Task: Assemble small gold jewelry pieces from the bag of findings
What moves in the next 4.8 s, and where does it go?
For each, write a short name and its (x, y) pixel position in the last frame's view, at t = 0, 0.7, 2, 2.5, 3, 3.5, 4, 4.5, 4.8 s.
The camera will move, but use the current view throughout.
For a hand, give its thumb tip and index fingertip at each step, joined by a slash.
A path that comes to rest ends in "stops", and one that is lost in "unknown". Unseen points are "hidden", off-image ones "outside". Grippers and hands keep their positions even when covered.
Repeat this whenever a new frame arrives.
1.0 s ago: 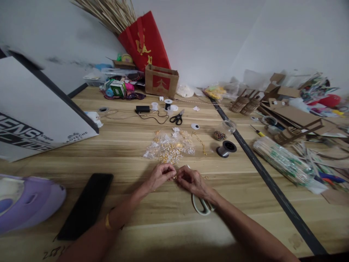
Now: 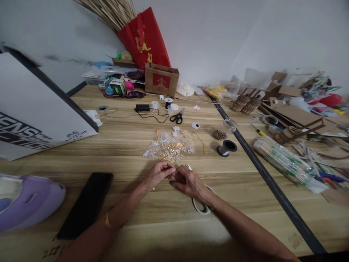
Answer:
white-handled scissors: (197, 198) (197, 198) (197, 198) (197, 198) (197, 198) (197, 198) (197, 198) (197, 188) (204, 186)
thin strand with gold beads: (174, 175) (175, 174) (178, 175) (178, 175) (179, 175) (179, 175) (181, 177) stops
left hand: (177, 170)/(175, 172) (177, 172)/(175, 171) (178, 176)/(176, 177) (179, 179)/(178, 177) (178, 178)/(178, 175) (178, 178)/(177, 177) (179, 177)/(177, 178) (178, 175)/(175, 175) (176, 174)/(174, 174)
right hand: (174, 184)/(174, 178) (176, 177)/(173, 178) (179, 176)/(179, 178) (180, 175)/(180, 180) (181, 173)/(181, 178) (180, 174)/(182, 178) (184, 175)/(184, 177) (204, 199)/(197, 185) (208, 193)/(202, 182)

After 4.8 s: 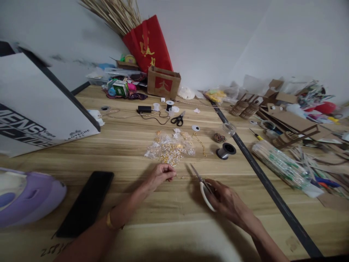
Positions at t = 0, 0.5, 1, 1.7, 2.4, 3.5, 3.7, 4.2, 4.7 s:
white-handled scissors: (204, 186) (195, 185) (189, 185) (188, 184) (189, 185) (188, 216) stops
thin strand with gold beads: (182, 178) (178, 174) (176, 175) (176, 175) (176, 176) (181, 177) stops
left hand: (177, 175)/(175, 175) (177, 171)/(174, 172) (175, 173)/(175, 173) (176, 174)/(176, 174) (177, 175)/(177, 175) (171, 175)/(172, 173) (169, 174)/(171, 175) (164, 175)/(167, 176) (162, 175)/(165, 178)
right hand: (208, 194)/(202, 183) (194, 200)/(191, 176) (191, 198)/(185, 177) (190, 191)/(184, 178) (191, 192)/(184, 180) (196, 222)/(191, 212) (209, 185)/(206, 188) (207, 178)/(206, 180) (208, 178)/(207, 179)

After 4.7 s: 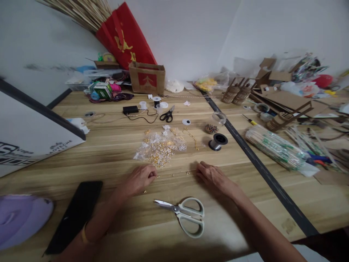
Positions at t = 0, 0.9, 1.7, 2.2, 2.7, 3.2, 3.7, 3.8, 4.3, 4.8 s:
thin strand with gold beads: (173, 175) (171, 182) (163, 186) (161, 177) (162, 172) (160, 174) stops
left hand: (152, 177)/(155, 179) (147, 182)/(149, 184) (136, 190)/(136, 192) (140, 186)/(140, 188) (142, 185)/(141, 186) (140, 186)/(140, 190) (138, 186)/(139, 191) stops
right hand: (199, 173)/(199, 175) (200, 176)/(200, 181) (192, 177)/(191, 178) (187, 162)/(185, 163) stops

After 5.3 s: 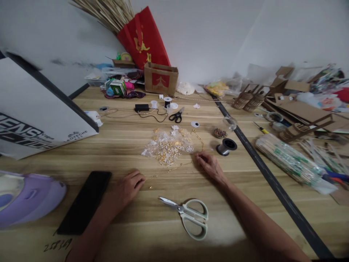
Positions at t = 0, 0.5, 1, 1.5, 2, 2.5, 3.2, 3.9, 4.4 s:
left hand: (143, 180)/(144, 185) (139, 179)/(139, 183) (148, 184)/(147, 188) (148, 187)/(149, 189) (159, 194)/(163, 195) (186, 184)/(184, 189) (192, 173)/(195, 174) (198, 180)/(198, 183) (198, 178)/(199, 182)
right hand: (197, 157)/(195, 159) (198, 157)/(196, 159) (204, 153)/(202, 153) (205, 172)/(200, 164) (207, 180)/(203, 168) (208, 171)/(204, 171) (211, 171)/(209, 173) (216, 181)/(214, 181) (212, 180)/(212, 183)

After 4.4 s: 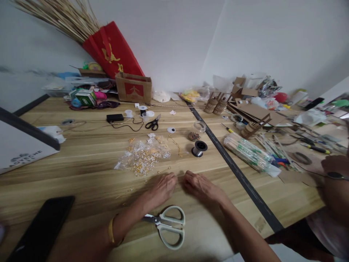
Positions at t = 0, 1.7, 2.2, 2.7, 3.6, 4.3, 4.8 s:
right hand: (186, 184)/(187, 187) (184, 184)/(184, 186) (184, 185)/(182, 184) (192, 175)/(191, 175) (185, 186)/(182, 186) stops

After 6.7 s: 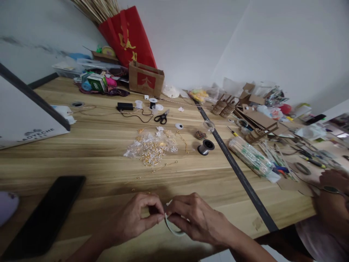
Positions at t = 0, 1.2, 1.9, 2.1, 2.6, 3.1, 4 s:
left hand: (161, 215)/(161, 217) (161, 188)/(163, 192) (161, 187)/(163, 191) (160, 188)/(162, 192) (167, 200)/(167, 201) (176, 217)/(176, 213) (135, 183)/(134, 190)
right hand: (171, 220)/(167, 220) (170, 188)/(168, 191) (169, 186)/(167, 190) (169, 187)/(167, 190) (174, 178)/(173, 181) (174, 177)/(174, 180) (176, 174)/(176, 176)

